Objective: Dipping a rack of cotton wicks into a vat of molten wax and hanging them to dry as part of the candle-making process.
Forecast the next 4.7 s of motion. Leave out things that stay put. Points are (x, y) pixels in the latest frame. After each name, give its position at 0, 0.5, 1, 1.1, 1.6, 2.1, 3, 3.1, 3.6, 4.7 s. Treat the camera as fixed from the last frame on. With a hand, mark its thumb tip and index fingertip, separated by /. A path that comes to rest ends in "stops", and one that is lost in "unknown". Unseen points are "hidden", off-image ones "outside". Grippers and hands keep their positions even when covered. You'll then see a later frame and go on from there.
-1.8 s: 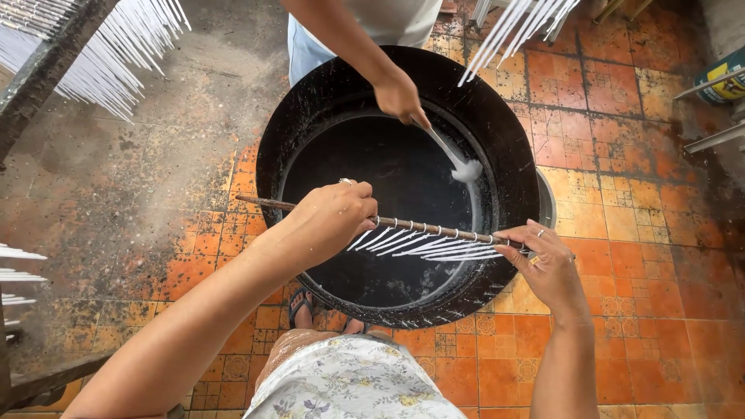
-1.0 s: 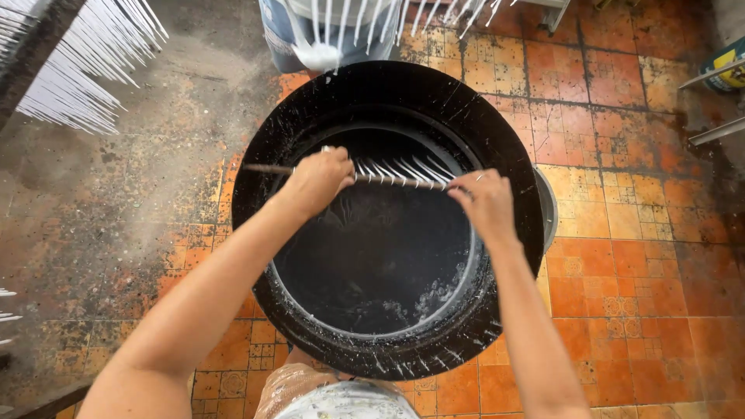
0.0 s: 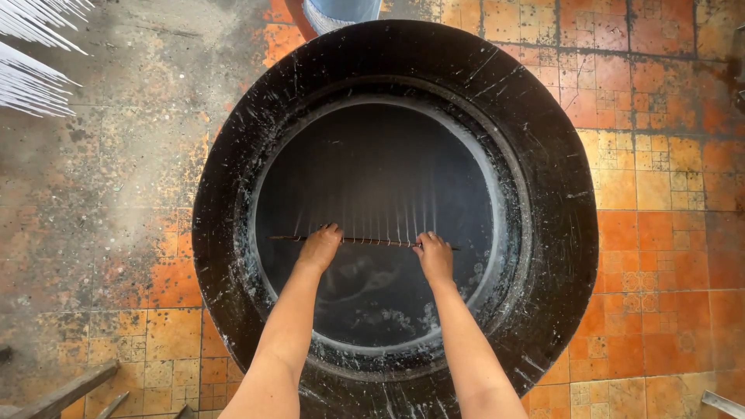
wooden rod with hanging white wicks: (365, 241) (368, 227) (417, 227) (426, 254) (441, 345) (440, 354) (423, 369) (420, 371) (401, 396) (380, 361)
left hand: (339, 244)/(338, 238) (342, 232)/(339, 221) (370, 224)/(357, 212) (377, 250)/(362, 237) (369, 361)/(361, 320) (314, 353)/(310, 327) (373, 381)/(372, 346) (378, 381)/(376, 350) (371, 397)/(371, 374) (368, 397)/(366, 373)
right hand: (415, 250)/(419, 246) (438, 243)/(445, 237) (538, 269)/(547, 256) (545, 305)/(557, 283) (565, 371)/(566, 357) (563, 383)/(564, 368) (545, 402)/(549, 383) (543, 403)/(548, 385) outside/(533, 402) (538, 384)/(542, 361)

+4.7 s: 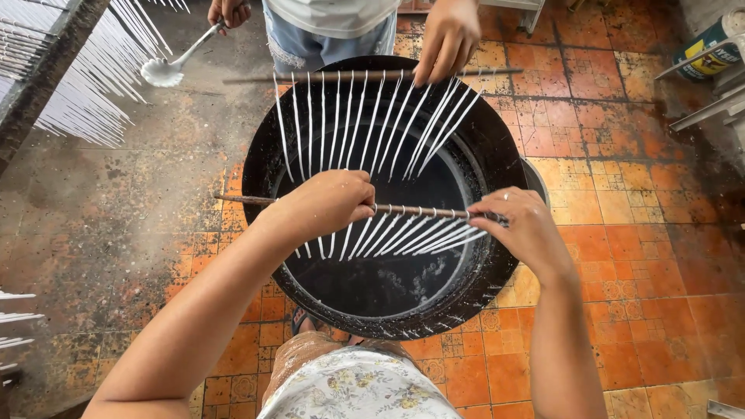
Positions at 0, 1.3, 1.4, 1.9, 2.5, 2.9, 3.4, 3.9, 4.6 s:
wooden rod with hanging white wicks: (375, 208) (355, 224) (355, 225) (361, 200) (372, 145) (379, 169) (385, 181) (407, 193) (408, 194)
left hand: (368, 213)/(367, 209) (343, 229)/(341, 225) (344, 230)/(341, 225) (347, 206)/(344, 196) (372, 148)/(363, 142) (376, 171)/(367, 165) (378, 183)/(369, 176) (389, 196)/(382, 188) (393, 196)/(385, 189)
right hand: (470, 222)/(472, 212) (394, 230)/(396, 225) (393, 230)/(396, 225) (406, 206)/(411, 201) (481, 167)/(486, 155) (505, 198)/(511, 176) (522, 198)/(540, 170) (469, 242)/(531, 242) (470, 237)/(523, 230)

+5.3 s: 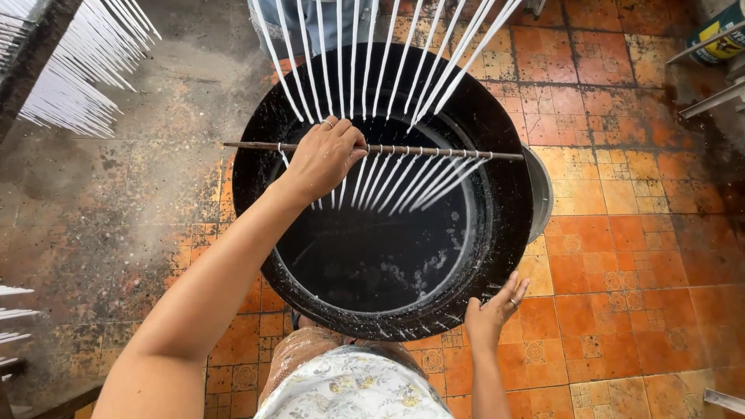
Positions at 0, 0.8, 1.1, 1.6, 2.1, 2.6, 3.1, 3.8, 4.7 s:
wooden rod with hanging white wicks: (375, 149) (366, 212) (367, 199) (377, 169) (389, 194) (391, 199) (389, 210) (382, 189) (360, 173)
left hand: (365, 152)/(360, 145) (352, 215)/(353, 210) (355, 203)/(352, 200) (365, 173)/(356, 166) (377, 197)/(362, 186) (336, 198)/(332, 177) (389, 221)/(387, 198) (378, 193)/(372, 182) (354, 177)/(352, 172)
right hand: (480, 304)/(516, 273) (451, 289)/(457, 257) (434, 259)/(433, 259) (425, 190)/(429, 166) (442, 208)/(440, 195) (442, 208)/(443, 199) (432, 223)/(435, 212) (424, 208)/(431, 180) (410, 181)/(411, 155)

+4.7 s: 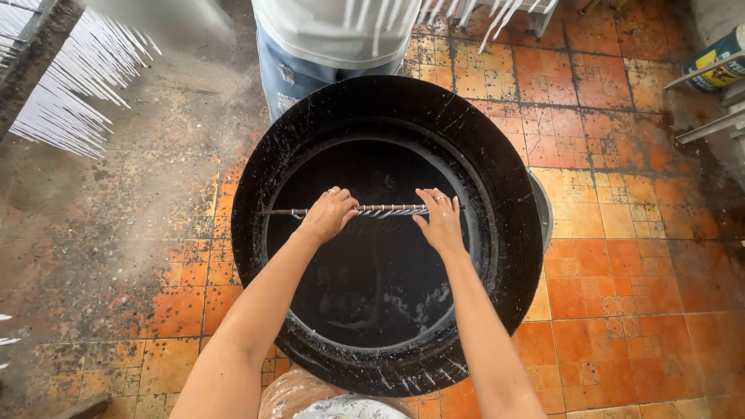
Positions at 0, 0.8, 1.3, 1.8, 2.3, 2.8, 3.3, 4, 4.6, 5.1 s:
wooden rod with hanging white wicks: (363, 209) (384, 201) (409, 268) (418, 301) (415, 300) (413, 294) (415, 318) (410, 317) (382, 241) (365, 165)
left hand: (357, 213)/(354, 207) (384, 206)/(375, 198) (397, 286)/(393, 255) (342, 300)/(341, 281) (330, 294)/(328, 284) (316, 360)/(304, 363) (357, 357)/(355, 361) (377, 316)/(380, 306) (364, 243)/(363, 235) (348, 169)/(347, 164)
right hand: (414, 220)/(416, 193) (431, 217)/(435, 199) (468, 283)/(466, 267) (465, 312)/(464, 296) (462, 310)/(459, 297) (458, 310)/(452, 298) (459, 315)/(456, 302) (456, 329)/(462, 318) (474, 267)/(475, 249) (433, 181)/(436, 173)

